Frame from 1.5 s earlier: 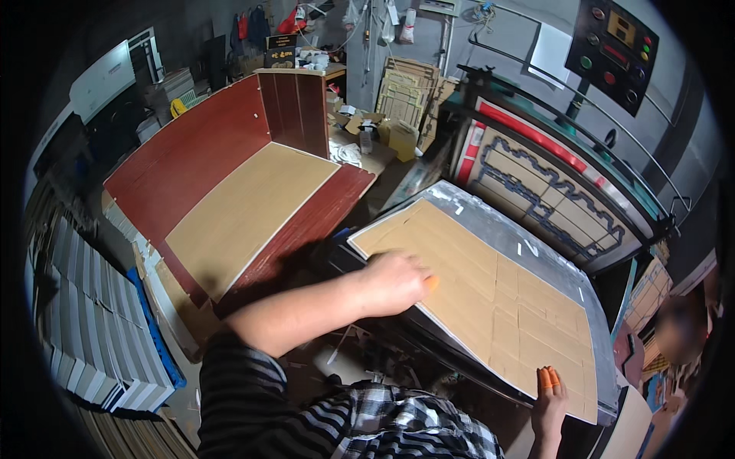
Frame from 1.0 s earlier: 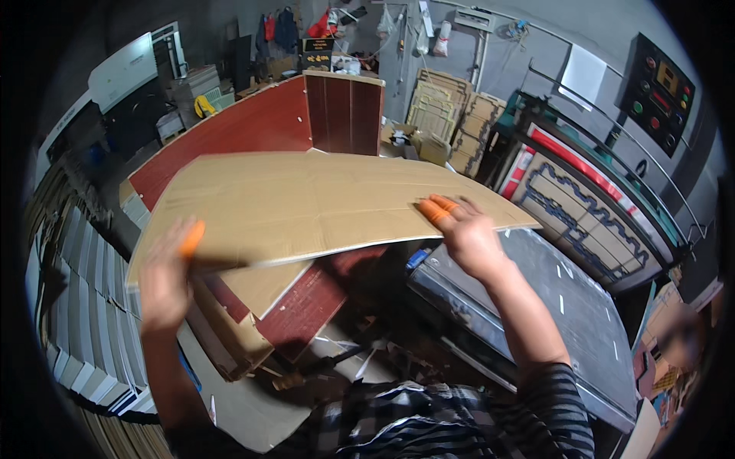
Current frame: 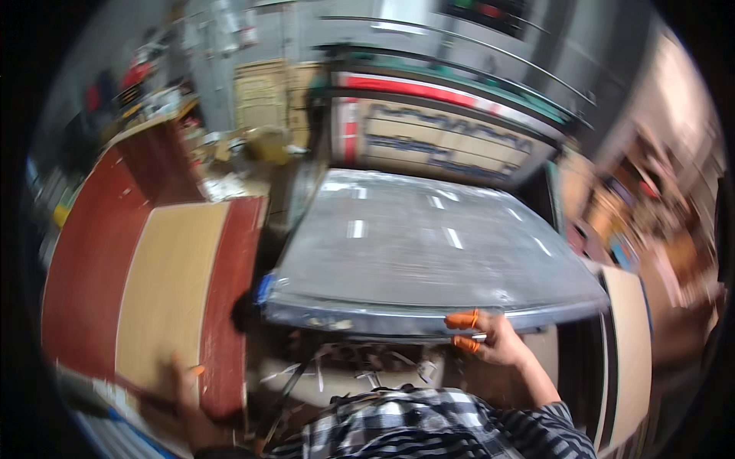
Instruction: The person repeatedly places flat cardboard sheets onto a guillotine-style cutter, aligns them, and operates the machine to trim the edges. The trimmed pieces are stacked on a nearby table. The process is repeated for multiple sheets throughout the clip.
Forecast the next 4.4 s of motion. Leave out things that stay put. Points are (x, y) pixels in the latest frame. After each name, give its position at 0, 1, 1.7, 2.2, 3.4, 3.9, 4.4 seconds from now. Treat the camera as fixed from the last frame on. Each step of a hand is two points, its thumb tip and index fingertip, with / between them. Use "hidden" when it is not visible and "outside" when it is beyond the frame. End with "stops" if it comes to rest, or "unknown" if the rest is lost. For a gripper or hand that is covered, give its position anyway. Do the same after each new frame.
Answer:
brown cardboard sheet: (628, 344) (652, 320) (516, 235) (470, 226) (491, 209) (496, 209) hidden
left hand: (196, 368)/(178, 354) (189, 253)/(180, 247) (279, 271)/(267, 250) (364, 289)/(361, 272) (462, 290)/(442, 264) (456, 292)/(440, 266) (448, 104)/(445, 96)
right hand: (457, 342)/(452, 321) (654, 329)/(653, 334) (525, 272)/(513, 255) (473, 259)/(464, 252) (489, 76)/(506, 40) (496, 63)/(503, 33) (579, 297)/(588, 272)

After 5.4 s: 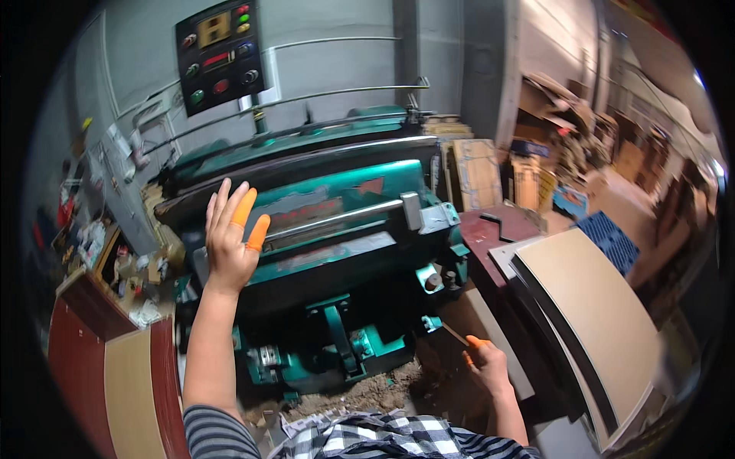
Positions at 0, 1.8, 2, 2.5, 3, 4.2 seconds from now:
brown cardboard sheet: hidden (91, 405) hidden (117, 419) (120, 396) (120, 396)
brown cardboard sheet: (594, 316) (594, 316) (594, 316) (594, 316) (594, 316) (600, 240)
right hand: (466, 354)/(470, 339) (180, 362)/(151, 349) (128, 399)/(118, 396) outside/(228, 458) (432, 426)/(433, 425) (627, 248)/(626, 245)

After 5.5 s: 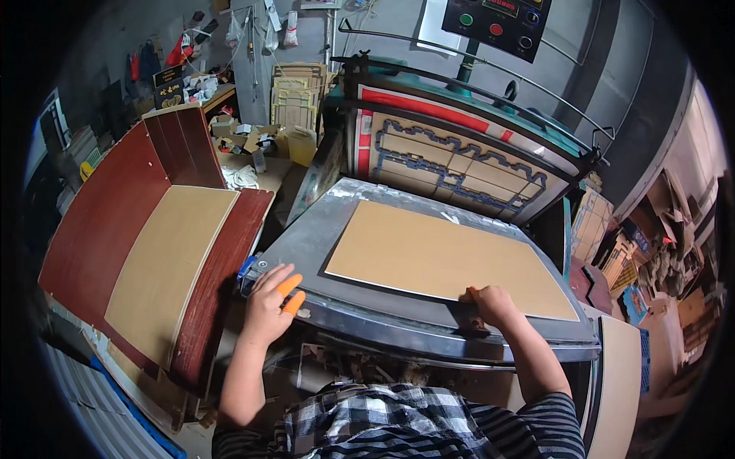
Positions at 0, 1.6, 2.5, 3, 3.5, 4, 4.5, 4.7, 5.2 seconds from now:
brown cardboard sheet: (448, 258) (456, 251) (443, 248) hidden hidden hidden (502, 256) (458, 265) (436, 303)
left hand: (301, 295)/(297, 278) (439, 307)/(425, 281) (457, 300)/(441, 276) (491, 148)/(488, 132) (520, 377)/(523, 373) (547, 403)/(553, 396) (473, 295)/(468, 256) (391, 278)/(381, 251) (331, 326)/(345, 311)
right hand: (472, 297)/(474, 294) (457, 209)/(469, 177) (553, 80)/(559, 48) (578, 363)/(594, 339) (495, 414)/(505, 369) (504, 419)/(497, 389) (540, 325)/(544, 309) (507, 308)/(519, 288) (537, 362)/(539, 352)

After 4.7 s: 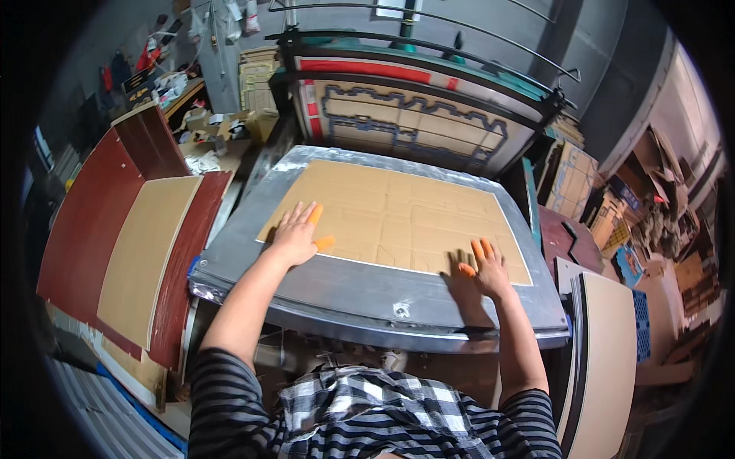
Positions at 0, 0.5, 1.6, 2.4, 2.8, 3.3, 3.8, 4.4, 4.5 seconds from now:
brown cardboard sheet: (396, 220) (360, 258) (118, 265) (145, 250) stops
brown cardboard sheet: (606, 350) (606, 350) (606, 350) (606, 350) (607, 362) (641, 360) (437, 192) (375, 209) (375, 205)
left hand: (328, 239)/(318, 213) (266, 288)/(277, 272) (143, 331)/(140, 322) (151, 288)/(138, 273) (190, 184)/(184, 171) (255, 183)/(258, 161) (233, 212)/(228, 193) (259, 257)/(257, 243) (273, 257)/(272, 243)
right hand: (461, 266)/(476, 244) (497, 326)/(497, 314) (180, 236)/(175, 226) (490, 295)/(500, 283) (577, 383)/(600, 385) (644, 368)/(640, 374) (546, 303)/(543, 277) (417, 251)/(411, 241) (412, 248)/(406, 235)

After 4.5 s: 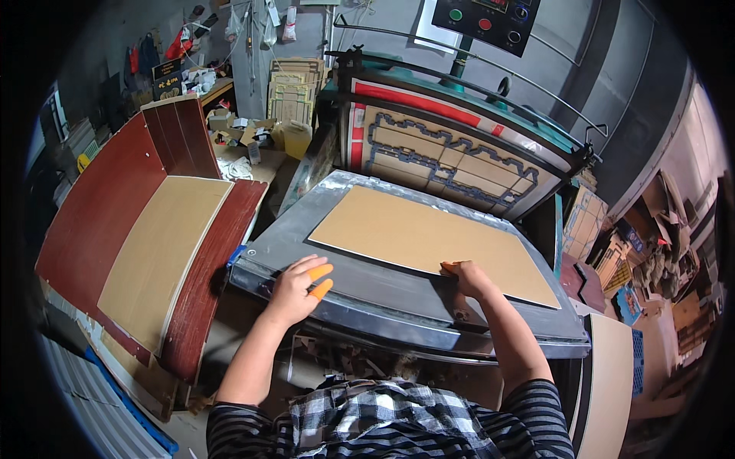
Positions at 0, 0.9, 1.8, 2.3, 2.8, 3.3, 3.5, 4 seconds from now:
brown cardboard sheet: (434, 241) (461, 241) (437, 230) hidden hidden hidden hidden (490, 239)
left hand: (329, 283)/(329, 268) (405, 284)/(393, 258) (409, 291)/(395, 265) (424, 168)/(415, 151) (470, 289)/(479, 279) (408, 322)/(412, 311) (418, 317)/(422, 306) (413, 273)/(414, 255)
right hand: (450, 281)/(445, 269) (429, 269)/(438, 265) (510, 60)/(511, 35) (585, 290)/(609, 248) (560, 415)/(571, 411) (560, 403)/(558, 411) (567, 400)/(566, 406) (588, 308)/(594, 300)

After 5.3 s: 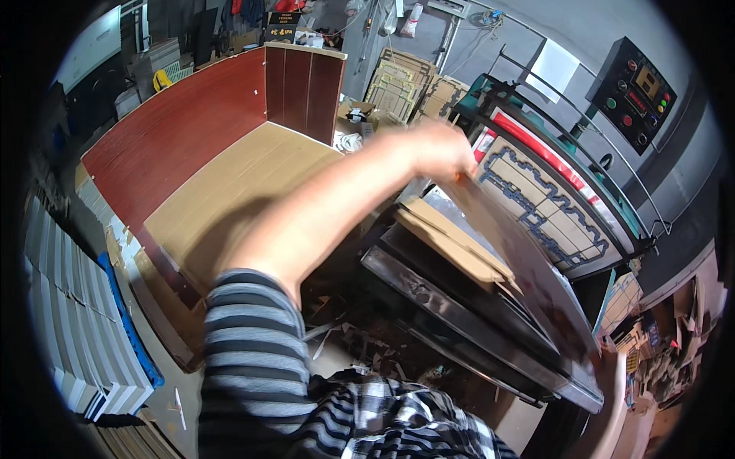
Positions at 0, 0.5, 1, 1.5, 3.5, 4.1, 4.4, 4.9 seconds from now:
brown cardboard sheet: (517, 258) (175, 218) (225, 204) (198, 209) (235, 192) (592, 313) stops
left hand: (450, 173)/(462, 176) (117, 311)/(111, 297) (224, 279)/(220, 276) (218, 298)/(193, 290) (254, 266)/(243, 242) (421, 193)/(418, 176) (547, 272)/(558, 257) (544, 319)/(553, 307)
right hand: (591, 354)/(591, 348) (332, 186)/(315, 169) (293, 260)/(308, 239) (290, 209)/(299, 198) (333, 374)/(328, 366) (559, 408)/(563, 399) (590, 440)/(607, 448) outside

